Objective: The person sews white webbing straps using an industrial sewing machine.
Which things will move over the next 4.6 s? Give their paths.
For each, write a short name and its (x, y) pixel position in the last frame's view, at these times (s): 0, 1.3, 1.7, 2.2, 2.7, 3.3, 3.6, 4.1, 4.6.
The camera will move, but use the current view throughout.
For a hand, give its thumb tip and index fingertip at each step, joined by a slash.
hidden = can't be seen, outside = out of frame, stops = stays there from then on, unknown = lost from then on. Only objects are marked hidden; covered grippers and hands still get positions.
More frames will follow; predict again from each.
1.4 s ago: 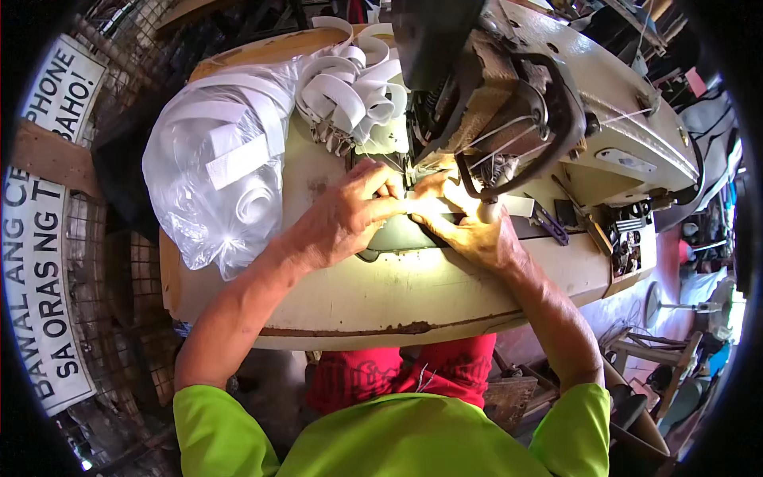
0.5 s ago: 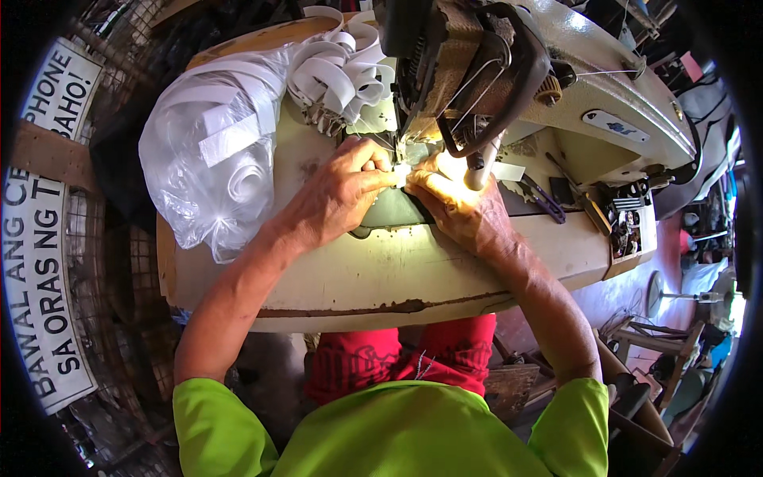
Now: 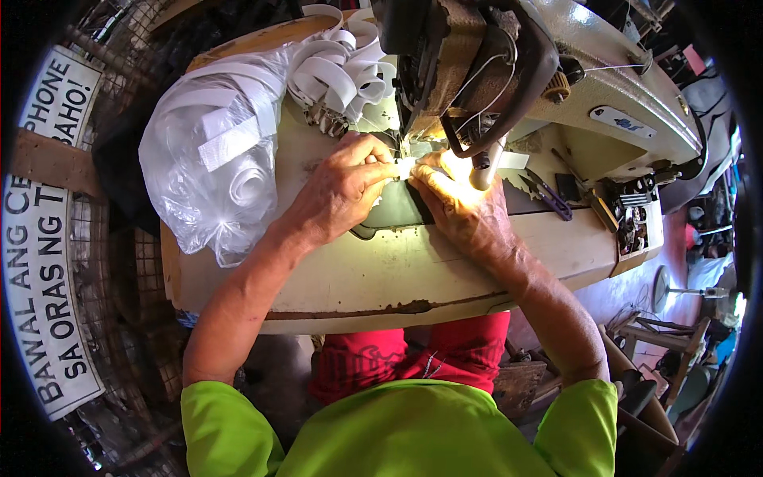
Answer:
white webbing strap with metal clip: (432, 163) (428, 151) (430, 146) (448, 153) (451, 150) (448, 157) (447, 157) (427, 156) (435, 152)
left hand: (382, 182)/(399, 174) (380, 169)/(398, 153) (380, 166)/(395, 152) (382, 165)/(395, 154) (383, 167)/(393, 162) (382, 176)/(399, 168) (379, 176)/(397, 168) (376, 179)/(398, 165) (379, 170)/(398, 158)
right hand: (423, 182)/(423, 173) (427, 171)/(425, 165) (426, 170)/(424, 165) (546, 188)/(570, 166) (604, 206)/(631, 192) (605, 209)/(616, 197) (602, 211)/(616, 197) (426, 203)/(420, 175) (427, 198)/(430, 155)

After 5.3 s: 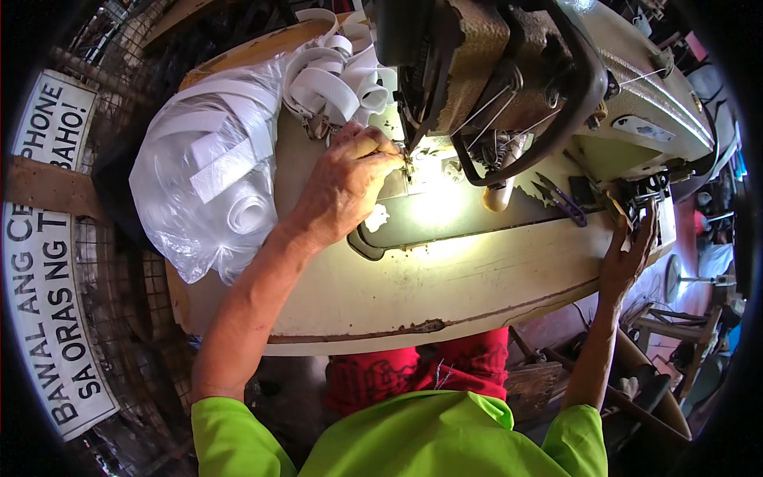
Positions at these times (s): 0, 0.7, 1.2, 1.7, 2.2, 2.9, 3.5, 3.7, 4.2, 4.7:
white webbing strap with metal clip: (444, 165) (445, 162) (440, 160) (440, 152) (392, 105) (378, 133) (370, 146) (370, 145) hidden hidden
left hand: (385, 172)/(399, 165) (385, 184)/(407, 171) (387, 169)/(400, 160) (402, 163)/(404, 140) (370, 136)/(368, 114) (357, 159)/(354, 133) (347, 178)/(345, 148) (348, 175)/(345, 146) (342, 157)/(347, 133) (345, 156)/(340, 131)
right hand: (627, 218)/(650, 201) (625, 220)/(642, 202) (715, 135)/(718, 119) (688, 184)/(692, 172) (716, 124)/(709, 110) (710, 165)/(701, 155) (690, 159)/(705, 153) (689, 162)/(704, 152) (659, 214)/(672, 209) (626, 214)/(635, 206)

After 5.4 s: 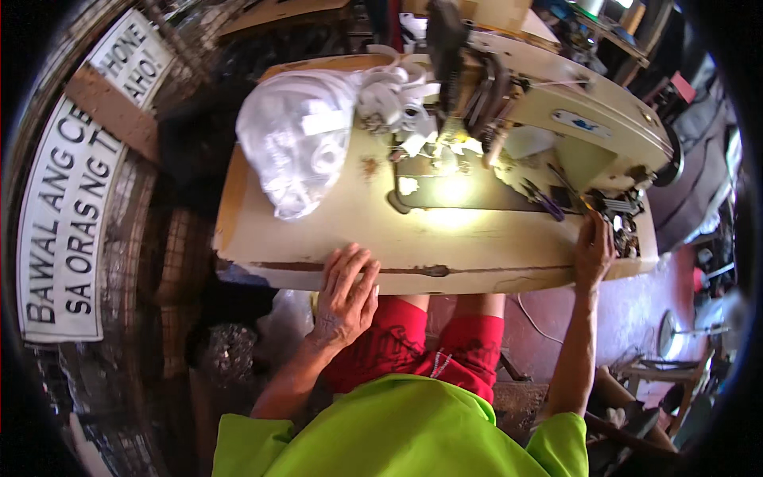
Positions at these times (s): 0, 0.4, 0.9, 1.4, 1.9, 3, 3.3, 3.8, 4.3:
left hand: (372, 288)/(376, 261) (284, 204)/(291, 181) (284, 204)/(290, 184) (307, 211)/(311, 193) (297, 189)/(291, 177) (314, 194)/(323, 182) (306, 191)/(306, 189) (299, 196)/(297, 189) (309, 211)/(310, 202)
right hand: (591, 219)/(593, 209) (589, 221)/(591, 209) (590, 221)/(592, 211) (590, 220)/(592, 211) (592, 221)/(593, 211) (589, 220)/(591, 210) (590, 220)/(592, 211) (574, 219)/(576, 208) (328, 210)/(326, 194)

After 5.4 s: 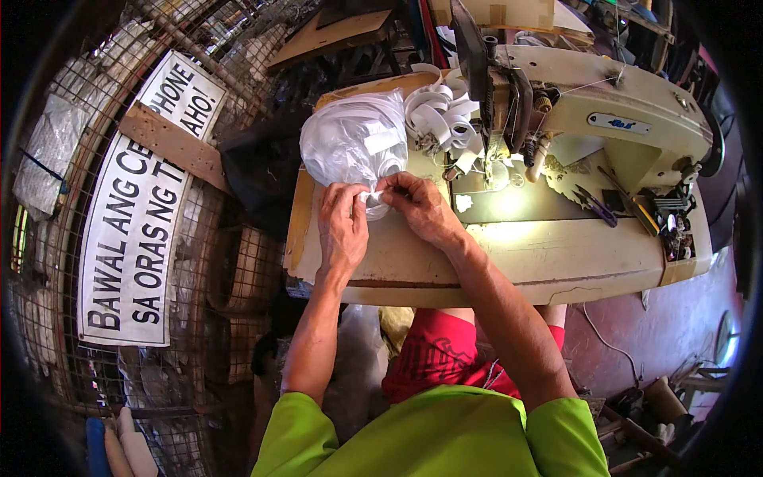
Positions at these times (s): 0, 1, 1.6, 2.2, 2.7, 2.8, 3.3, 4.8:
clear plastic bag of white straps: (355, 143) (356, 143) (354, 147) (360, 149) (367, 154) (366, 156) (366, 152) (354, 161)
white webbing strap: hidden hidden hidden hidden hidden (405, 211) (441, 215) (601, 216)
left hand: (363, 195)/(366, 189) (374, 199)/(368, 193) (361, 210)/(361, 200) (374, 229)/(376, 213) (392, 224)/(386, 210) (391, 222)/(386, 210) (404, 202)/(397, 190) (312, 361)/(307, 361)
right hand: (387, 195)/(383, 190) (386, 191)/(384, 189) (385, 209)/(380, 198) (391, 213)/(396, 194) (408, 217)/(407, 213) (414, 213)/(414, 206) (468, 234)/(455, 218) (607, 219)/(605, 205)

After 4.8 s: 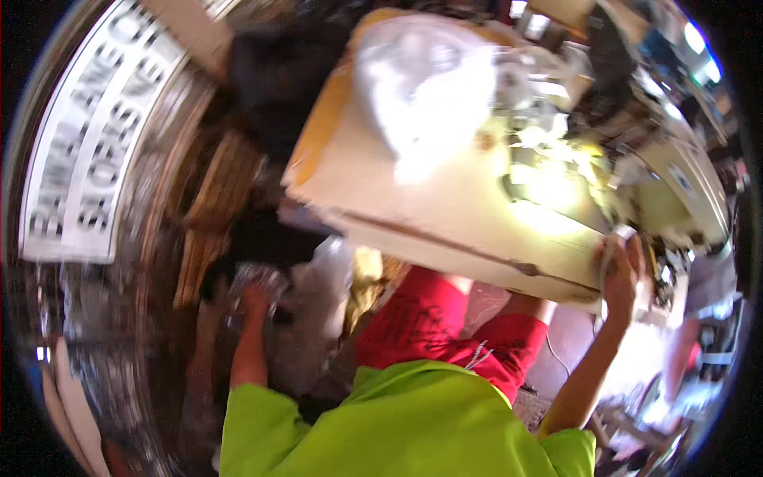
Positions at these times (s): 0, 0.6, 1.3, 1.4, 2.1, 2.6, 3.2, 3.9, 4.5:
white webbing strap: (618, 242) (601, 204) (600, 200) (601, 202) (596, 226) (601, 230) (595, 216) (595, 196) (595, 188)
small metal clip: hidden hidden (536, 176) (536, 178) (549, 188) (548, 188) stops
left hand: (267, 289)/(262, 288) (480, 204)/(495, 193) (544, 183)/(546, 176) (544, 185)/(546, 178) (547, 197)/(563, 190) (546, 199)/(555, 190) (550, 194)/(556, 195) stops
right hand: (622, 247)/(623, 234) (590, 221)/(607, 216) (561, 204)/(569, 189) (560, 206)/(566, 189) (558, 205)/(561, 190) (557, 214)/(563, 193) (550, 213)/(568, 202) (565, 206)/(561, 202) (566, 206)/(568, 199)

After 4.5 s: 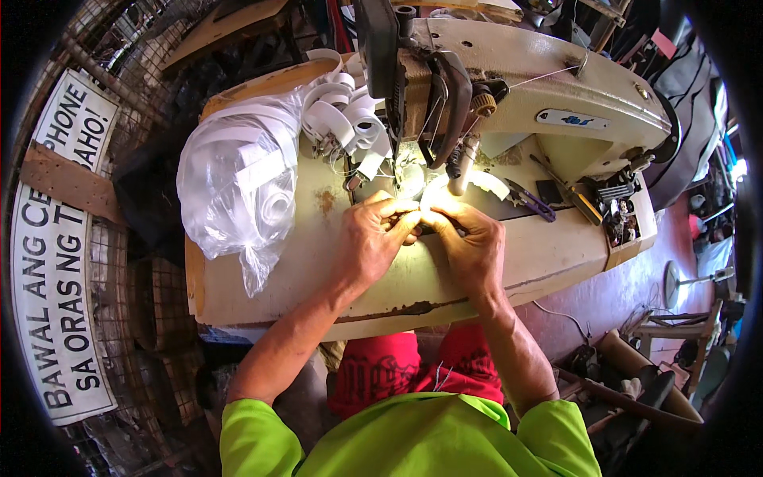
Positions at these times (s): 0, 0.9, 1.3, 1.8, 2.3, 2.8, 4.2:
white webbing strap: (465, 178) (475, 196) (476, 196) (462, 201) (463, 183) (440, 188) (446, 181)
small metal clip: (408, 215) (411, 211) (410, 214) (413, 222) (396, 196) hidden hidden
left hand: (419, 216)/(420, 208) (423, 210)/(428, 204) (422, 215)/(424, 208) (421, 225)/(427, 224) (386, 203)/(394, 194) (383, 207)/(401, 195) (377, 201)/(400, 190)
right hand: (436, 217)/(437, 208) (439, 210)/(441, 208) (437, 214)/(439, 209) (450, 216)/(452, 200) (427, 206)/(412, 193) (422, 207)/(416, 193) (418, 203)/(417, 196)

